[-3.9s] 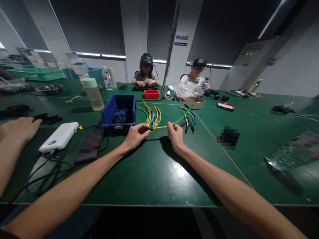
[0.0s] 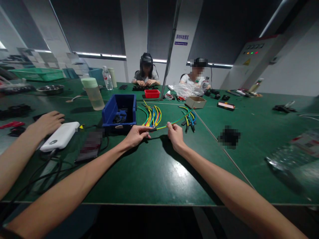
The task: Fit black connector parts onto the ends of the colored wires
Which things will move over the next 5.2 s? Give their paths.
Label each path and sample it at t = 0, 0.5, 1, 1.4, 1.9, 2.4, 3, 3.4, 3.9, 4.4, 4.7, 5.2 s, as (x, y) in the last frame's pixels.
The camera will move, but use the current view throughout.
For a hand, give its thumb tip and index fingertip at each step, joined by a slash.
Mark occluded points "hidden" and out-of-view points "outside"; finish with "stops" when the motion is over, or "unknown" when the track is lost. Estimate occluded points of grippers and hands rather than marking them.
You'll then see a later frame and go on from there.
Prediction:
yellow wire: (174, 123) (174, 123) (174, 123) (174, 121) (174, 117) (174, 117) (174, 114) (177, 114) (178, 114) (179, 112) (181, 111) (191, 107)
black connector part: (152, 130) (152, 130) (152, 132) (153, 133) (156, 133) (155, 134) (157, 133) (161, 129) (164, 129) (169, 130) hidden hidden
right hand: (169, 123)/(169, 130) (169, 123)/(169, 130) (168, 123)/(169, 131) (167, 123)/(166, 128) (159, 130)/(160, 127) (158, 130)/(160, 123) (160, 129)/(164, 120) (163, 127)/(167, 120) (167, 126)/(174, 115) (172, 124)/(174, 117) (175, 122)/(180, 113) (183, 119)/(190, 112)

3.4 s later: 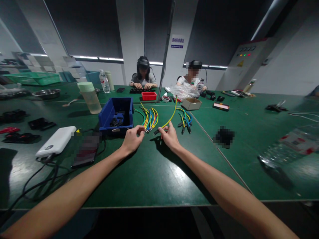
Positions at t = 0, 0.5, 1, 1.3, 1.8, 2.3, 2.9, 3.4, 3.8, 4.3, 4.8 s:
yellow wire: (172, 116) (173, 116) (175, 114) (177, 113) (186, 109) (188, 114) (185, 116) (185, 116) hidden hidden hidden
black connector part: (157, 131) (160, 131) (165, 132) hidden hidden hidden hidden hidden hidden hidden hidden
right hand: (159, 129)/(163, 122) (163, 128)/(169, 117) (168, 126)/(170, 118) (171, 123)/(175, 115) (178, 121)/(185, 114) (184, 121)/(186, 120) (185, 122)/(186, 121) (186, 123)/(186, 122) (187, 122)/(187, 120) (187, 121)/(185, 121) (184, 120)/(182, 120)

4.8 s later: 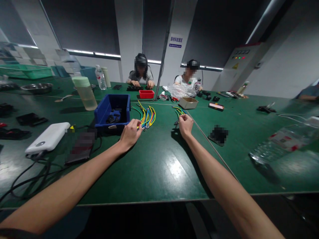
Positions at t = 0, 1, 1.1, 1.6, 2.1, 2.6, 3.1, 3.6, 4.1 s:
yellow wire: hidden (143, 116) (144, 116) (144, 113) (152, 109) (166, 120) (173, 120) stops
left hand: (141, 126)/(142, 125) (138, 123)/(138, 123) (138, 122)/(138, 123) (136, 120)/(135, 120) (142, 125)/(142, 123) (145, 134)/(150, 128) (125, 118)/(128, 114) (120, 110)/(121, 111) unknown
right hand: (182, 118)/(179, 118) (177, 119)/(174, 120) (174, 120)/(171, 121) (169, 122)/(167, 123) (163, 123)/(162, 123) (159, 120)/(158, 125) (168, 118)/(167, 122) stops

